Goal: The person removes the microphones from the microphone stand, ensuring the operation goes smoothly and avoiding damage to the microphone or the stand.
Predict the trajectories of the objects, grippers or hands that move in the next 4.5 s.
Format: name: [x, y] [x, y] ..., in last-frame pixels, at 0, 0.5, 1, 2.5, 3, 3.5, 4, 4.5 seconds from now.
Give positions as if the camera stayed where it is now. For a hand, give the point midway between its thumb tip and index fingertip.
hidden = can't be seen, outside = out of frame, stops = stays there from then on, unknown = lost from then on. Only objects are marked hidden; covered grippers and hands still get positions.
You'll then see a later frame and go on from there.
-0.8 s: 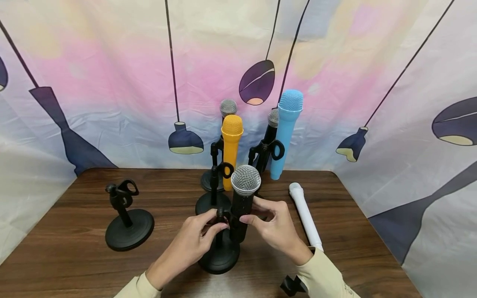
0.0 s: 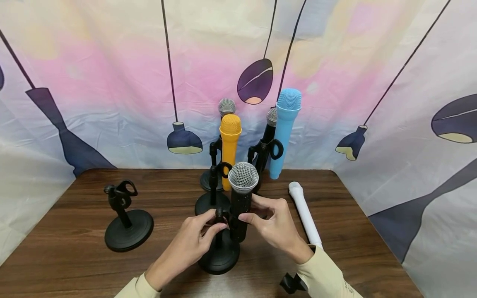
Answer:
speckled black microphone with silver head: [241, 199] [242, 199] [242, 196] [244, 181] [245, 177] [247, 170] [252, 166] [266, 156]
right hand: [233, 206] [232, 211] [233, 207] [235, 196] [236, 191] [238, 184] [242, 179] [252, 170]

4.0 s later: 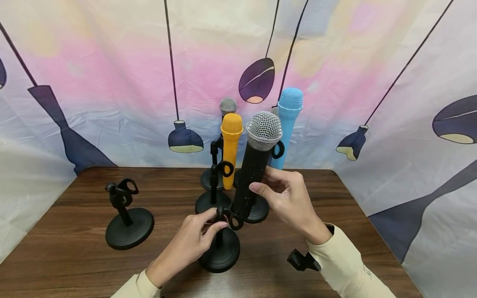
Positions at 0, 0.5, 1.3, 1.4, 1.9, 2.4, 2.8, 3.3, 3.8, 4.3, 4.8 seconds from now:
speckled black microphone with silver head: [253, 165] [268, 155] [275, 179] [274, 186] [278, 213] [285, 221] [286, 222] [288, 216] stops
black microphone stand with ring holder: [220, 240] [220, 240] [220, 241] [219, 241] [216, 243] [203, 246] [194, 248] [185, 250] [161, 255] [131, 260] [113, 265]
left hand: [223, 223] [222, 223] [222, 227] [222, 227] [217, 230] [203, 230] [192, 233] [181, 235] [152, 239] [116, 243] [95, 245]
right hand: [243, 178] [253, 169] [266, 190] [267, 194] [273, 216] [280, 221] [280, 219] [283, 212] stops

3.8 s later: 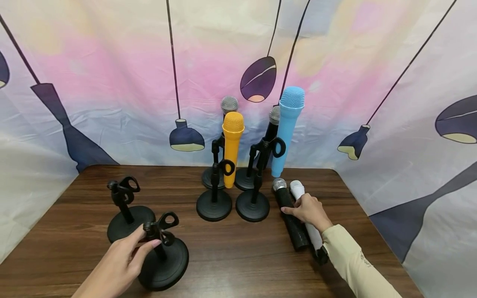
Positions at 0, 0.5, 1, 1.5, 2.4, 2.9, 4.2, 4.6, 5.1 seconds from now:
black microphone stand with ring holder: [162, 252] [132, 258] [114, 262] [106, 258] [110, 238] stops
black microphone stand with ring holder: [127, 215] [127, 215] [127, 215] [127, 211] [131, 197] stops
left hand: [153, 237] [118, 240] [97, 242] [92, 234] [95, 219] [95, 241] [209, 179] [216, 175] [214, 181]
right hand: [283, 214] [283, 213] [284, 214] [284, 214] [286, 212] [290, 204] [245, 222] [236, 215] [232, 209]

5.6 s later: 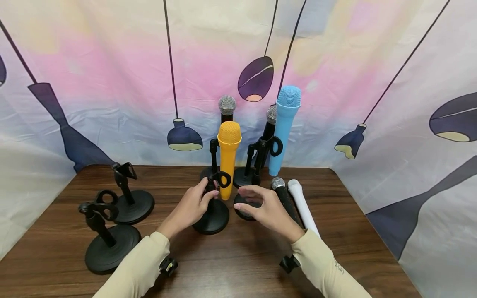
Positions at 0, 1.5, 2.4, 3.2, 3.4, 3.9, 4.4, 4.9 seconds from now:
orange microphone: [228, 159] [230, 176] [230, 176] [230, 174] [230, 175] [231, 171] [231, 171] [232, 165]
black microphone stand with ring holder: [211, 206] [211, 227] stops
left hand: [210, 189] [211, 211] stops
right hand: [230, 198] [218, 186] [218, 182] [219, 186] [219, 184] [219, 181] [220, 184] [220, 179]

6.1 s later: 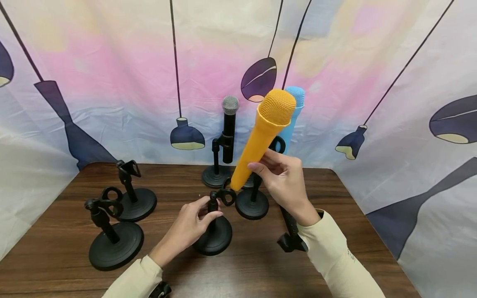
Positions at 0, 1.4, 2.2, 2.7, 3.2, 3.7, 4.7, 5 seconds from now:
orange microphone: [259, 142] [291, 195] [309, 207] [318, 207] [322, 211] stops
black microphone stand with ring holder: [213, 225] [201, 209] [190, 197] [186, 191] [182, 188] [179, 186] stops
left hand: [215, 211] [199, 196] [187, 187] [183, 182] [179, 178] [175, 175] [174, 193] [199, 203]
right hand: [243, 159] [285, 203] [303, 211] [312, 209] [317, 211] [315, 211] [319, 205] [307, 204]

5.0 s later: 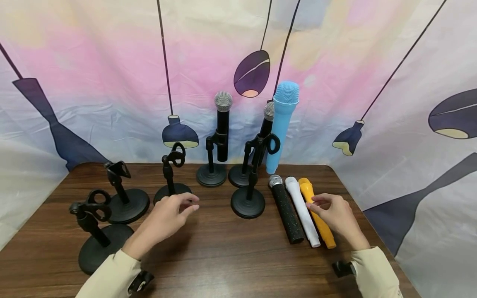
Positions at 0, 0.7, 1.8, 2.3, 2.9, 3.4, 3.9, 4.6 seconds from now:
black microphone with silver head: [223, 126] [223, 126] [223, 128] [223, 132] [223, 139] [222, 147] [222, 156] [220, 172]
black microphone stand with clip holder: [212, 162] [212, 162] [211, 165] [210, 170] [210, 179] [208, 189] [207, 201] [204, 218]
left hand: [192, 204] [207, 170] [208, 159] [209, 165] [207, 177] [207, 186] [206, 197] [204, 214]
right hand: [304, 203] [246, 228] [224, 221] [224, 220] [225, 218] [226, 213] [228, 198] [218, 184]

